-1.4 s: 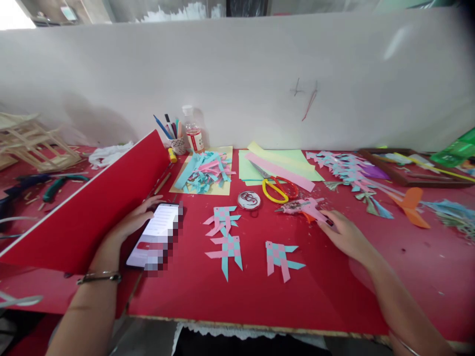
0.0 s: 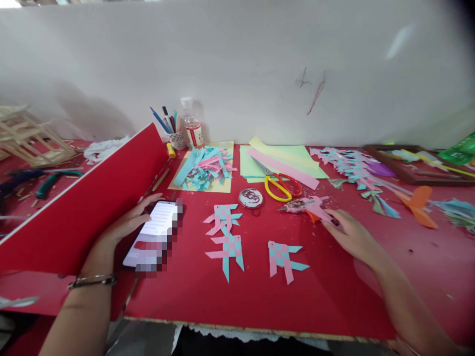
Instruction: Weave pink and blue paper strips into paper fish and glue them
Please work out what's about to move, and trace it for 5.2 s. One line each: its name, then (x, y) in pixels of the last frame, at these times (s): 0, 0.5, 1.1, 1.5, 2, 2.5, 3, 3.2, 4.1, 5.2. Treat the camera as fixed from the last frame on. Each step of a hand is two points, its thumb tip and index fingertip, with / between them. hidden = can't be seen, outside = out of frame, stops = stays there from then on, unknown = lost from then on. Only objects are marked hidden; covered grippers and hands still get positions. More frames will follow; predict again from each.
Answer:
pink hot glue gun: (311, 206) (311, 206) (311, 206) (311, 206) (311, 206) (311, 206) (316, 203) (325, 199) hidden (341, 206)
pink and blue woven paper fish: (223, 214) (223, 214) (223, 214) (223, 214) (223, 214) (223, 214) (223, 214) (223, 214) (228, 212) (242, 206)
left hand: (152, 216)/(159, 196) (157, 204)/(162, 197) (159, 204)/(162, 196) (160, 210)/(162, 196) (163, 216)/(163, 195) (167, 231)/(166, 197) (203, 220)/(201, 202) (227, 222)/(220, 203) (233, 219)/(225, 206) (236, 206)/(234, 190)
right hand: (324, 220)/(320, 212) (324, 220)/(319, 212) (324, 220)/(320, 212) (324, 220)/(320, 212) (324, 220)/(319, 212) (325, 220)/(320, 212) (331, 217)/(326, 210) (338, 214)/(335, 206) unknown

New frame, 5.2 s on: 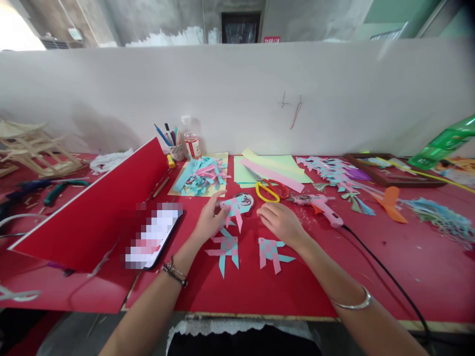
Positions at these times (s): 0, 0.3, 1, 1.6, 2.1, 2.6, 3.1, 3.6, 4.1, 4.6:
pink and blue woven paper fish: (235, 207) (236, 211) (244, 216) (247, 215) (247, 216) (247, 216) (248, 213) (259, 220) (257, 218) (252, 232)
pink and blue woven paper fish: hidden hidden hidden hidden hidden hidden (227, 224) (226, 224) (220, 221) (213, 211)
pink and blue woven paper fish: (229, 245) (229, 245) (229, 245) (229, 245) (229, 245) (229, 245) (229, 245) (229, 245) (226, 237) (216, 230)
left hand: (228, 206)/(227, 193) (236, 214)/(232, 194) (239, 213)/(235, 224) (240, 217)/(239, 222) (240, 215)/(239, 222) (241, 217)/(239, 222) (231, 206)/(234, 214) (227, 206)/(230, 215) (242, 257)/(235, 262) unknown
right hand: (262, 214)/(257, 217) (261, 215)/(255, 216) (255, 219)/(256, 223) (254, 218)/(251, 222) (253, 219)/(251, 223) (254, 218)/(249, 221) (256, 216)/(253, 221) (264, 220)/(264, 213) (263, 219)/(265, 218) (259, 227)/(260, 232)

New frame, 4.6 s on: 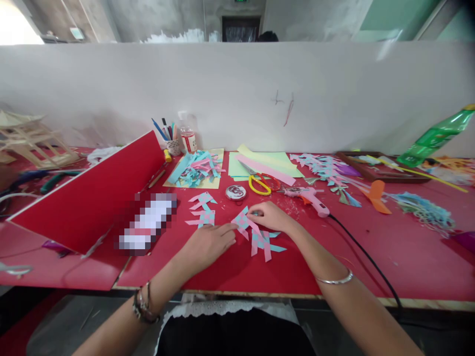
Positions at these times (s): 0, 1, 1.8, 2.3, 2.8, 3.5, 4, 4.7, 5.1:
pink hot glue gun: (307, 195) (308, 185) (259, 204) (260, 205) (260, 205) (262, 202) (287, 190) (287, 197) (287, 197)
right hand: (249, 215)/(250, 220) (314, 196)/(316, 191) (263, 218)/(266, 202) (266, 217)/(267, 202) (266, 217)/(267, 202) (265, 217)/(268, 201) (285, 202)/(294, 193) (242, 220)/(234, 214) (240, 212)/(237, 213)

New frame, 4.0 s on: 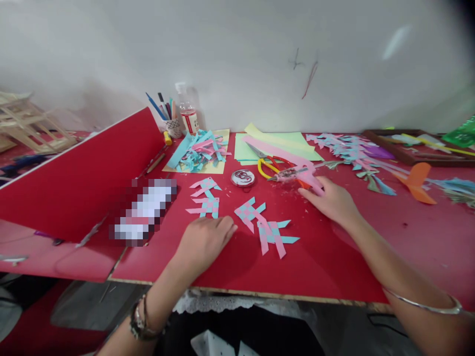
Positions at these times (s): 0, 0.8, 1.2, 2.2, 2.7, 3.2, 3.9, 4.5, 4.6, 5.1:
left hand: (232, 226)/(223, 234) (243, 201)/(232, 225) (247, 198)/(238, 209) unknown
right hand: (300, 189)/(311, 178) (250, 210)/(240, 203) (247, 200)/(243, 202) (183, 192)/(161, 193) (220, 174)/(201, 179) (263, 211)/(250, 213) stops

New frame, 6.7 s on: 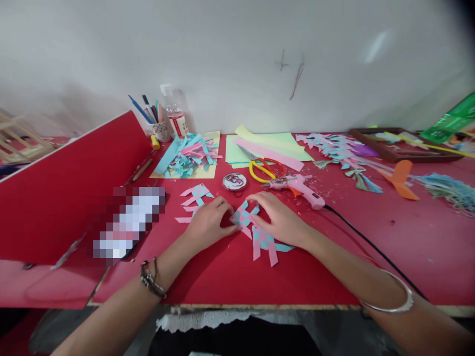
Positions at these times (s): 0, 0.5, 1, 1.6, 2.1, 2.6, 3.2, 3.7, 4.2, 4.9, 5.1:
pink hot glue gun: (297, 185) (297, 185) (297, 185) (297, 185) (297, 185) (297, 185) (297, 185) (297, 185) (294, 184) (279, 170) (281, 169)
pink and blue woven paper fish: (242, 216) (243, 211) (243, 208) (240, 205) (233, 222) stops
pink and blue woven paper fish: (199, 192) (199, 192) (199, 192) (199, 192) (198, 193) (189, 179) (179, 174) (192, 182) (204, 190) (217, 197) (217, 198)
left hand: (238, 226)/(231, 217) (238, 220)/(237, 207) (234, 207)/(233, 211) (225, 202)/(228, 195) (200, 196)/(191, 181) (194, 181)/(188, 180) (181, 171)/(179, 178) unknown
right hand: (254, 216)/(247, 202) (253, 212)/(249, 196) (254, 214)/(250, 191) (256, 211)/(252, 189) (253, 218)/(243, 196) (259, 211)/(250, 214) (290, 185)/(281, 186) (262, 212)/(251, 210) (303, 194)/(306, 192) (273, 195)/(285, 174) (274, 193)/(288, 173)

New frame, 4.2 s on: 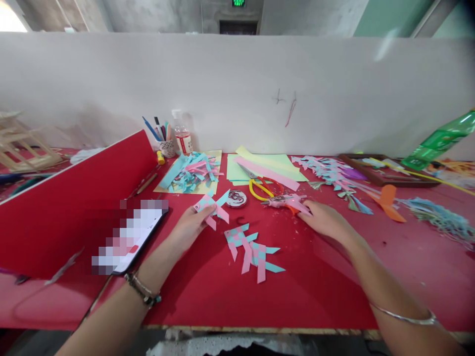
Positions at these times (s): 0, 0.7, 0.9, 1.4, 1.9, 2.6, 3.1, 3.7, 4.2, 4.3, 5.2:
pink hot glue gun: (292, 203) (279, 190) (280, 189) (276, 193) (274, 194) (274, 195) (275, 193) stops
pink and blue woven paper fish: (208, 206) (219, 213) (220, 214) (222, 219) stops
left hand: (216, 205)/(214, 212) (223, 215)/(222, 213) (224, 216)/(223, 216) (227, 220)/(229, 224) (227, 219)/(228, 224) (228, 220)/(228, 225) stops
right hand: (301, 213)/(303, 211) (273, 213)/(284, 193) (274, 211)/(287, 193) (275, 214)/(283, 195) (274, 216)/(282, 195) (276, 215)/(281, 195) (277, 215)/(282, 196) (278, 213)/(284, 194) stops

